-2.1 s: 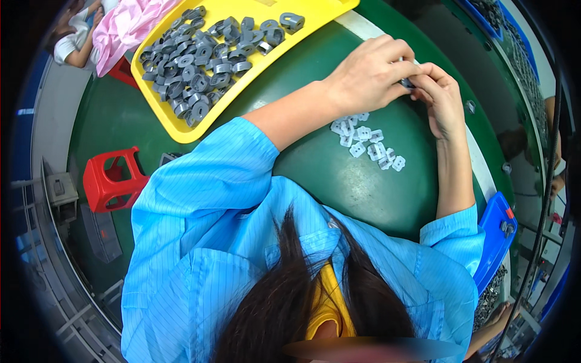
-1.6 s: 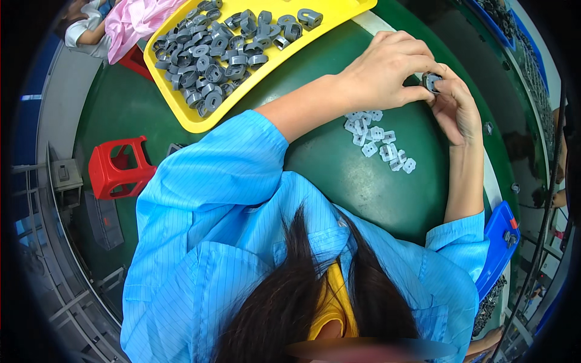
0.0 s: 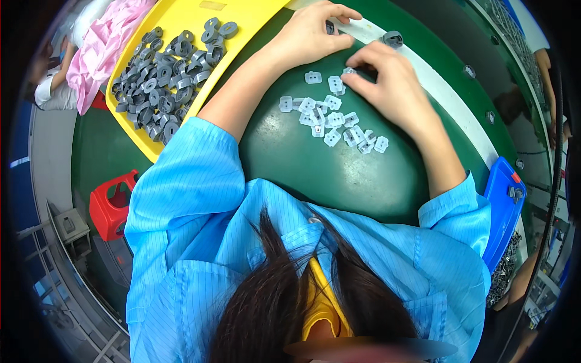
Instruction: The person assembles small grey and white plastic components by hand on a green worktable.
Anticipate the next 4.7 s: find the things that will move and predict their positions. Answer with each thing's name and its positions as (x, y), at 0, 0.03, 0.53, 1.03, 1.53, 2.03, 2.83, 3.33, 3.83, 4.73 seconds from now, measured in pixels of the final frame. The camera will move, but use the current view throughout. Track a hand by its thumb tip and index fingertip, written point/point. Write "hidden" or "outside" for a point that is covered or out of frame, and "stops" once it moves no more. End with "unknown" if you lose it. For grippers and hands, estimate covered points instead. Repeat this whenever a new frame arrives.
grey oval housing: (392, 39) (392, 39) (371, 27) (358, 41) (374, 47) (391, 33) (462, 64) (462, 64) (462, 64) hidden
grey oval housing: hidden hidden hidden hidden (356, 44) (346, 38) (340, 31) (359, 40) (363, 52) (479, 100)
grey oval housing: (330, 28) (337, 29) (359, 25) (337, 43) (338, 44) (327, 39) (321, 35) (343, 42) (342, 51) (330, 33)
white plastic insert: (349, 73) (349, 74) (384, 39) hidden hidden hidden hidden hidden hidden hidden
left hand: (342, 40)/(353, 18) (350, 42)/(358, 17) (370, 45)/(367, 27) (363, 58)/(355, 25) (362, 59)/(368, 28) (351, 47)/(351, 23) (343, 43)/(341, 22) (366, 51)/(363, 28) (371, 68)/(378, 47) (334, 43)/(344, 4)
right hand: (357, 74)/(360, 63) (353, 76)/(358, 66) (389, 44)/(378, 41) (365, 48)/(370, 44) (378, 43)/(373, 37) (393, 38)/(392, 30) (346, 72)/(349, 67) (365, 37)/(369, 33) (371, 55)/(369, 49) (347, 80)/(341, 69)

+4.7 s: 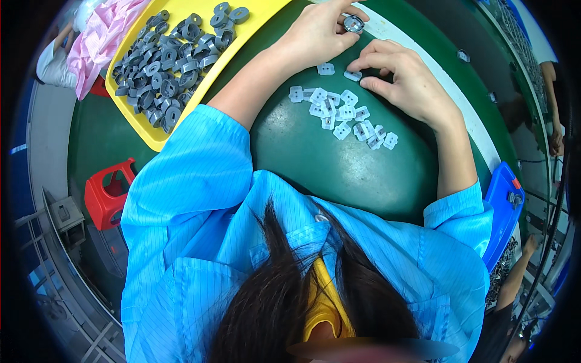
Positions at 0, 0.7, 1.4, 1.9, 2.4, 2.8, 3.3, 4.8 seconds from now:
grey oval housing: (353, 25) (383, 32) (389, 42) (397, 46) (390, 54) (449, 40) (474, 64) (474, 64)
white plastic insert: (326, 69) (326, 69) (326, 69) (326, 69) (326, 69) (326, 69) (352, 64) hidden
left hand: (350, 36)/outside (375, 42)/outside (380, 51)/outside (390, 53)/(419, 13) (387, 59)/(419, 22) (246, 26)/(245, 10) (259, 2)/outside (373, 26)/(380, 34)
right hand: (362, 74)/(356, 63) (383, 35)/(391, 30) (396, 40)/(390, 41) (398, 46)/(394, 33) (398, 53)/(393, 41) (447, 39)/(454, 32) (352, 71)/(344, 57) (395, 40)/(398, 35)

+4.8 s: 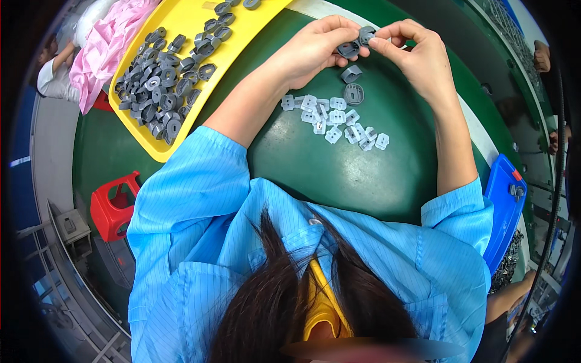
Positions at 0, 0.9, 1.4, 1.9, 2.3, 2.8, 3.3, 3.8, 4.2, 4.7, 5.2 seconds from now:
grey oval housing: (367, 35) (378, 31) (449, 53) stops
grey oval housing: (349, 49) (348, 22) (351, 37) (353, 52) (354, 64) (358, 26) (358, 29) (365, 39) (371, 27) hidden hidden
grey oval housing: (351, 74) (351, 74) hidden hidden hidden hidden hidden hidden hidden hidden (338, 21)
grey oval housing: (354, 93) (354, 93) (388, 108) hidden hidden hidden hidden hidden hidden hidden hidden
white plastic insert: (382, 141) (382, 141) (382, 141) (375, 168) (359, 84) hidden hidden hidden hidden hidden hidden
left hand: (356, 31)/(364, 39) (348, 25)/(352, 29) (382, 102)/(399, 100) (326, 93)/(336, 86) (346, 70)/(346, 60) (361, 41)/(358, 21) (360, 42)/(357, 21) (359, 53)/(370, 34) (367, 42)/(375, 17) (331, 33)/(317, 4) (347, 32)/(335, 28)
right hand: (379, 42)/(382, 37) (389, 35)/(388, 23) (419, 75)/(422, 70) (381, 168)/(385, 158) (359, 91)/(363, 86) (364, 25)/(367, 23) (362, 33)/(364, 23) (370, 41)/(369, 38) (374, 29)/(366, 17) (392, 44)/(400, 41) (374, 45)/(370, 40)

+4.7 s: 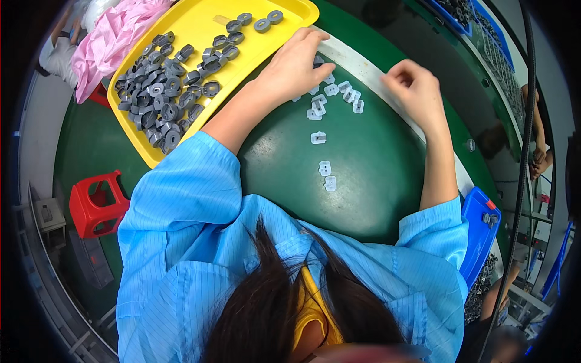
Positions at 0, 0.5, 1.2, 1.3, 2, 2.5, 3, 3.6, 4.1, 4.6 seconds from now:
grey oval housing: hidden (340, 56) (357, 66) (357, 66) (369, 76) (416, 72) (423, 82) (433, 97) stops
grey oval housing: hidden hidden hidden hidden (355, 71) (329, 54) (352, 63) (359, 77) (368, 88) (362, 78)
white plastic insert: hidden hidden hidden hidden hidden (348, 93) (374, 72) hidden hidden hidden
left hand: (332, 66)/(324, 36) (346, 67)/(336, 61) (358, 77)/(362, 56) (358, 77)/(360, 55) (358, 82)/(365, 60) (341, 68)/(340, 51) (353, 78)/(357, 56) (362, 89)/(364, 68) (369, 98)/(374, 76) (363, 93)/(364, 74)
right hand: (385, 82)/(393, 80) (370, 83)/(366, 78) (363, 66)/(363, 68) (360, 67)/(360, 69) (368, 78)/(366, 70) (399, 69)/(404, 66) (371, 79)/(371, 75) (367, 81)/(370, 78) (366, 82)/(364, 81) (365, 78)/(368, 76)

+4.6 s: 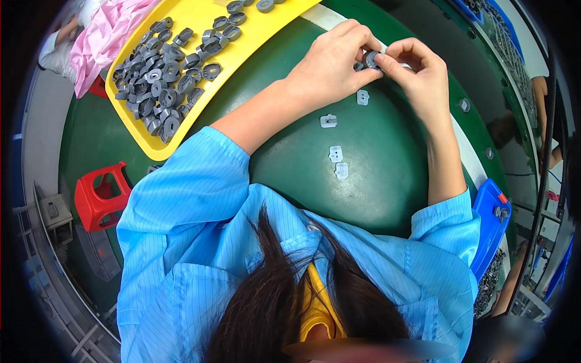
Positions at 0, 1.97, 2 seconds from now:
grey oval housing: (373, 60) (434, 70) (434, 70)
left hand: (375, 75)/(376, 54) outside (321, 0)/(325, 2)
right hand: (377, 60)/(380, 58) (370, 90)/(372, 82) (369, 94)/(371, 86)

